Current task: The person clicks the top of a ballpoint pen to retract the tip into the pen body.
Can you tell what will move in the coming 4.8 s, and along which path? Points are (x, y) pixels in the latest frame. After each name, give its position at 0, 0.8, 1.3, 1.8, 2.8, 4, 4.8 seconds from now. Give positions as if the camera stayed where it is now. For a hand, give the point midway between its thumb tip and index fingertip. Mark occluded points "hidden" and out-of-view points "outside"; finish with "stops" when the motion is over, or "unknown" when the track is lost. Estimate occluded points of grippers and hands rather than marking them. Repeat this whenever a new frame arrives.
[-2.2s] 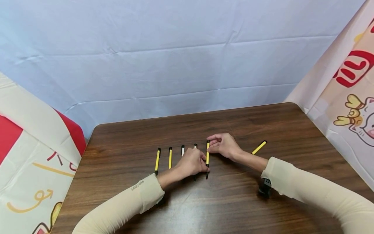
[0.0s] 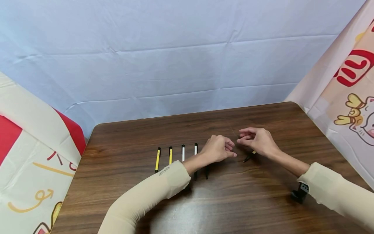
left hand: (239, 151) (251, 152) (254, 153) (255, 155) stops
right hand: (243, 136) (264, 131) (268, 136) (267, 138) (263, 137) (260, 135) (256, 133)

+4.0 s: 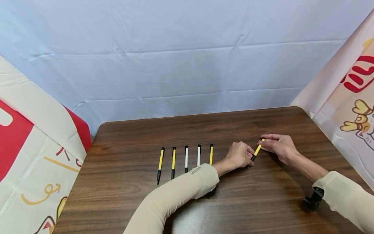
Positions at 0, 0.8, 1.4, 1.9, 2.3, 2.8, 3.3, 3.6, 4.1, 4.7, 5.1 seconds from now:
yellow and black ballpoint pen: (256, 153) (255, 151) (253, 152) (249, 152) (246, 153) (245, 154) (243, 154) (241, 153) (238, 154) (233, 156) (229, 158)
left hand: (258, 160) (258, 160) (258, 161) (256, 159) (254, 160) (252, 160) (250, 161) (249, 161) (245, 162) (239, 165) (235, 167)
right hand: (263, 138) (260, 136) (255, 135) (251, 135) (246, 135) (244, 137) (242, 138) (241, 137) (239, 138) (235, 140) (232, 142)

